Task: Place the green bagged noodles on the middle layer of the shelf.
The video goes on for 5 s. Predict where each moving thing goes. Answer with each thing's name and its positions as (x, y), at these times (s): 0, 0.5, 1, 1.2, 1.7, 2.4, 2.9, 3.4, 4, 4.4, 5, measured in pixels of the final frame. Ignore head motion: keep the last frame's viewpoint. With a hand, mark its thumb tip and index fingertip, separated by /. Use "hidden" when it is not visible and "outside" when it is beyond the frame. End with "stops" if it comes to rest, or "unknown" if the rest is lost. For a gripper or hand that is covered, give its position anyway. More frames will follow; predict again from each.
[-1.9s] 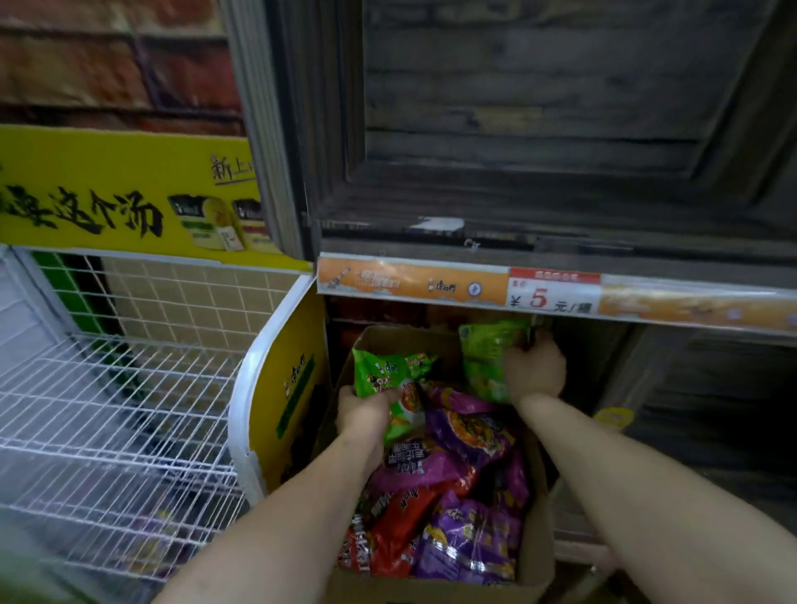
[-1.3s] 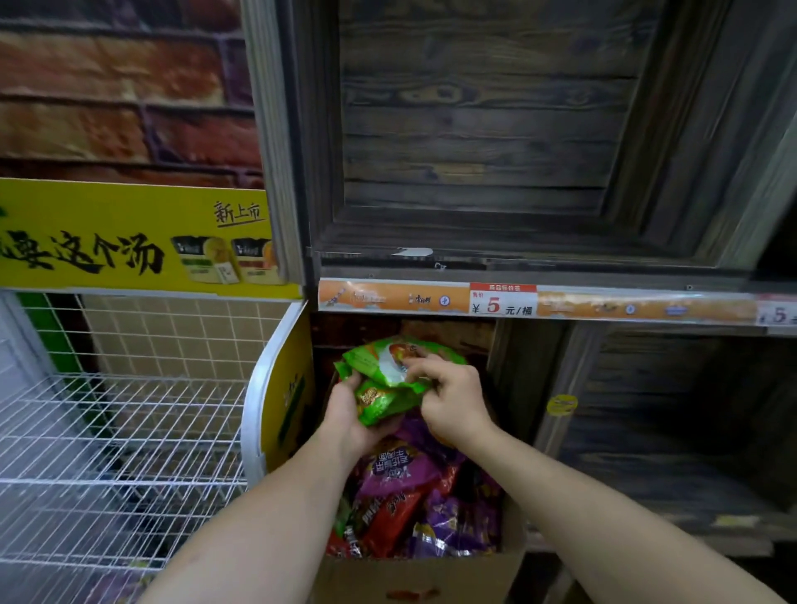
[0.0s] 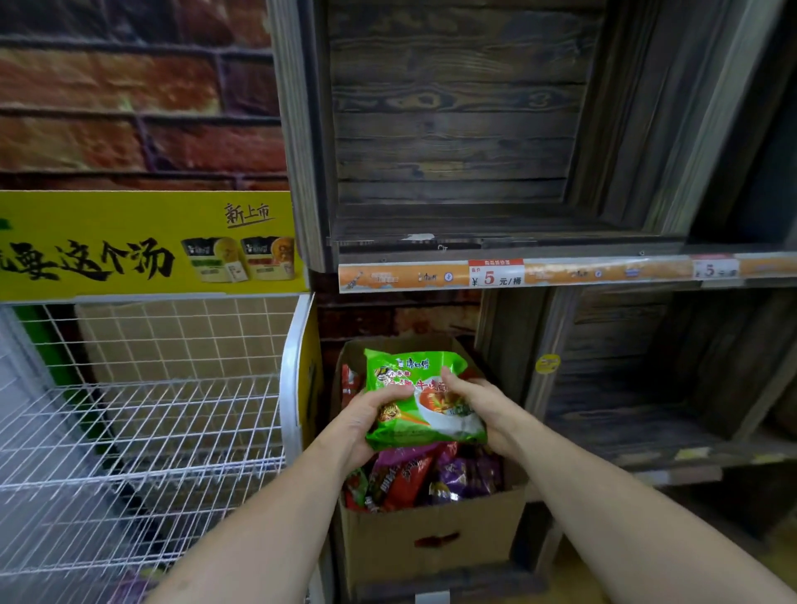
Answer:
green noodle bag: (421, 396) (447, 492) outside outside outside outside (143, 540) (172, 505) (163, 504) stops
left hand: (419, 396)/(419, 394) (453, 511)/(418, 474) outside outside outside outside (129, 550)/(144, 535) (167, 519)/(151, 493) (137, 547)/(115, 536) outside outside/(237, 568)
right hand: (429, 370)/(450, 386) (455, 489)/(462, 474) outside outside outside outside (157, 543)/(164, 543) (171, 526)/(192, 503) (147, 565)/(185, 542) outside outside

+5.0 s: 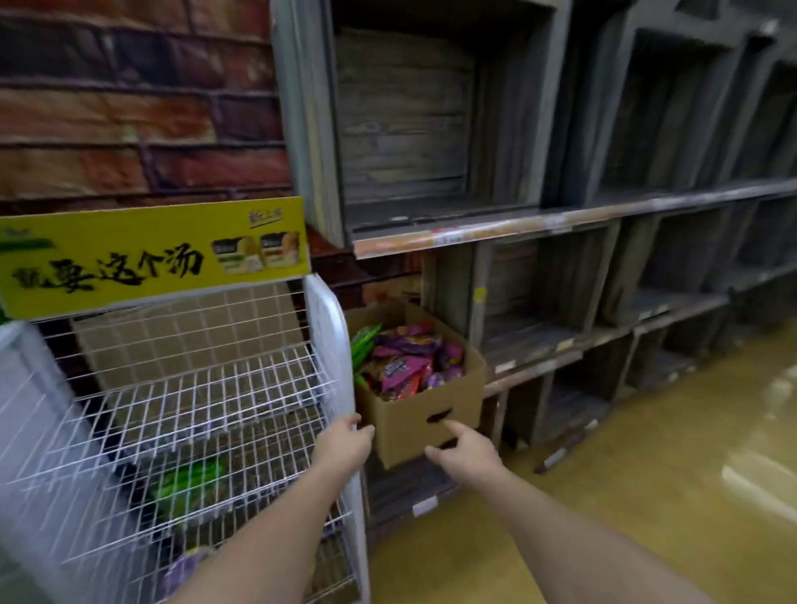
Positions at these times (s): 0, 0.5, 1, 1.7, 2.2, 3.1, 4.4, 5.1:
green noodle bag: (356, 380) (356, 380) (356, 374) (355, 366) (371, 354) (386, 342) (386, 355) (405, 368)
green noodle bag: (365, 340) (365, 340) (365, 340) (365, 340) (365, 340) (363, 336) (370, 322) (421, 364)
left hand: (370, 420)/(357, 414) (427, 373)/(412, 363) (381, 334)/(376, 324) (357, 344)/(350, 333) (369, 336)/(354, 321) (395, 331)/(373, 340) (387, 338)/(380, 349) (388, 327)/(408, 338)
right hand: (426, 442)/(445, 416) (460, 379)/(472, 359) (402, 347)/(407, 337) (357, 373)/(358, 380) (376, 335)/(371, 330) (382, 308)/(377, 315) (391, 282)/(388, 280) (396, 324)/(381, 322)

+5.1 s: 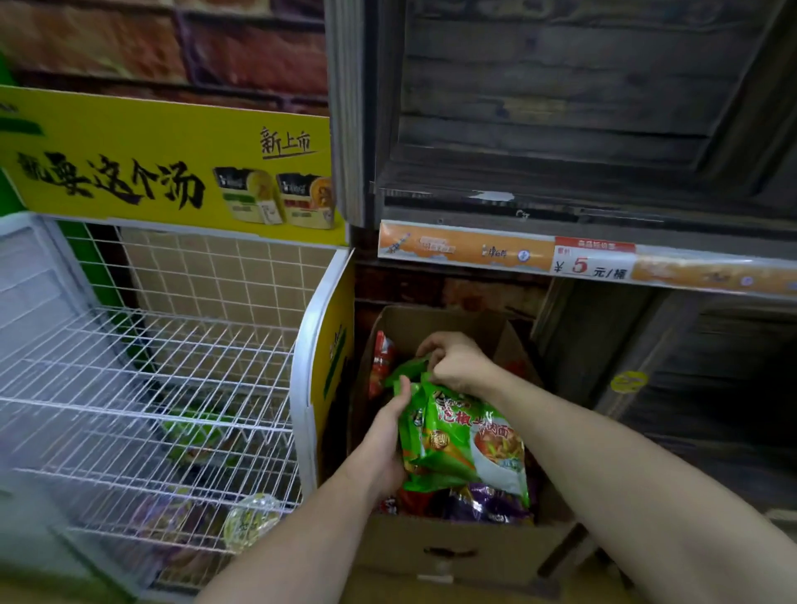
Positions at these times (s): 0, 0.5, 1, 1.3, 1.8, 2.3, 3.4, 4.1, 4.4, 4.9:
green noodle bag: (421, 455) (430, 516) outside hidden hidden hidden hidden hidden hidden hidden
green noodle bag: (473, 437) (466, 474) outside outside outside outside (123, 510) (188, 453) (195, 450) (188, 446)
left hand: (414, 381)/(445, 410) (463, 480)/(443, 454) outside outside unknown
right hand: (437, 376)/(417, 362) (438, 389)/(462, 360) (468, 599)/(457, 600) outside unknown

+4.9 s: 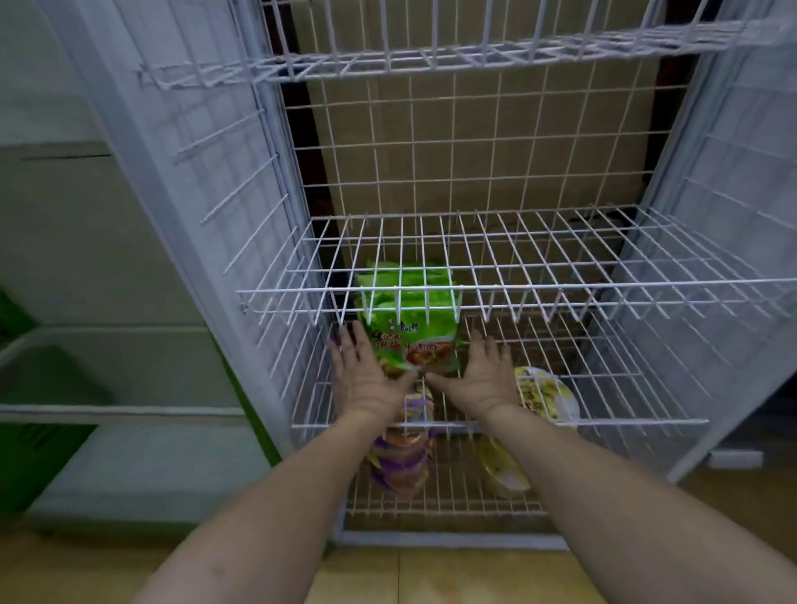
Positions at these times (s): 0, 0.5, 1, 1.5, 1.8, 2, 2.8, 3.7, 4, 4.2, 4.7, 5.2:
left hand: (417, 367)/(350, 319) (710, 385)/(586, 274) unknown
right hand: (423, 371)/(478, 328) (692, 375)/(755, 315) unknown

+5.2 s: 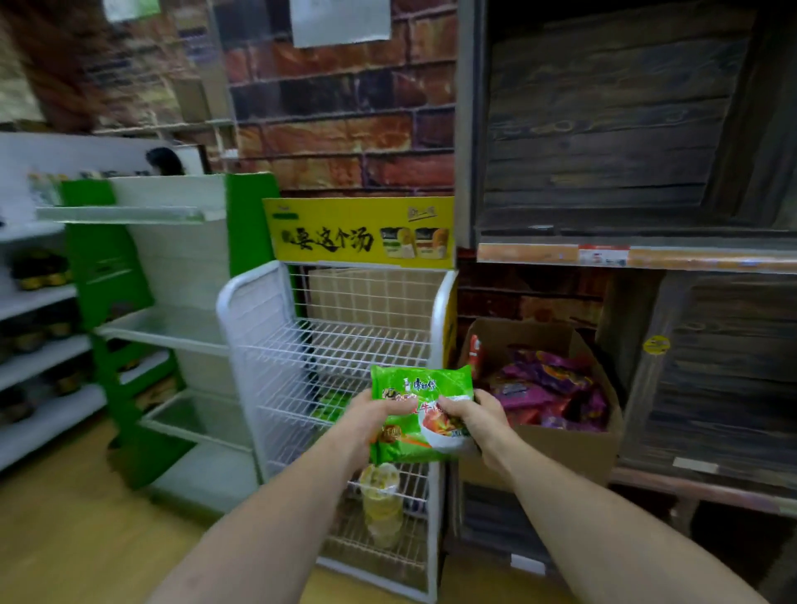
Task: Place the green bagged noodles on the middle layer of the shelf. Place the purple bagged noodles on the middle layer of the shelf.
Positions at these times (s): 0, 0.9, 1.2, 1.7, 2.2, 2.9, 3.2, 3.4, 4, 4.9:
green noodle bag: (421, 412) (222, 469) (236, 467) (299, 472) (331, 432) (332, 437) (331, 428) stops
left hand: (422, 413)/(409, 402) (196, 473)/(191, 456) (217, 466)/(213, 452) (292, 466)/(283, 462) (321, 451)/(309, 431) (322, 450)/(299, 416) (302, 461)/(287, 431) (300, 457)/(297, 421) (419, 479)/(426, 419) (524, 383)/(514, 350)
right hand: (434, 406)/(446, 402) (220, 465)/(249, 453) (234, 462)/(256, 456) (292, 477)/(313, 466) (326, 449)/(344, 437) (328, 453)/(353, 443) (315, 469)/(345, 464) (313, 479)/(346, 465) (440, 532)/(495, 493) (553, 385)/(582, 360)

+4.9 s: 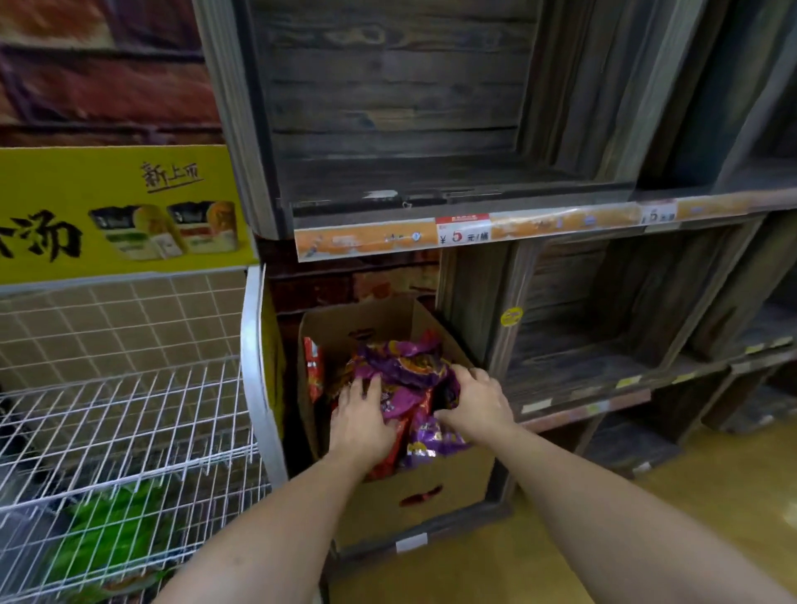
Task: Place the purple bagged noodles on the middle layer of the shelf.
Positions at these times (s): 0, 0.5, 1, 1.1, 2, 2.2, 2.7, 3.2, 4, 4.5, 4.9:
purple noodle bag: (408, 366) (408, 366) (408, 366) (408, 366) (359, 375) (363, 374) (359, 397) (369, 381) (373, 440) hidden hidden
purple noodle bag: (405, 347) (405, 347) (386, 333) (391, 327) (426, 361) (424, 358) (421, 359) (402, 321) (405, 393) (439, 502) outside
left hand: (397, 416)/(372, 370) (377, 360)/(357, 342) (369, 328)/(350, 333) (358, 313)/(347, 328) (366, 363)/(347, 362) (371, 362)/(349, 360) (368, 381)/(350, 380) (355, 359)/(352, 369) (402, 397)/(388, 392) (449, 507)/(423, 495) outside
right hand: (433, 413)/(454, 364) (388, 360)/(402, 331) (404, 330)/(396, 330) (406, 320)/(395, 313) (446, 358)/(444, 361) (426, 362)/(431, 372) (421, 368)/(425, 375) (425, 335)/(426, 325) (404, 374)/(417, 376) (439, 505)/(434, 453) outside

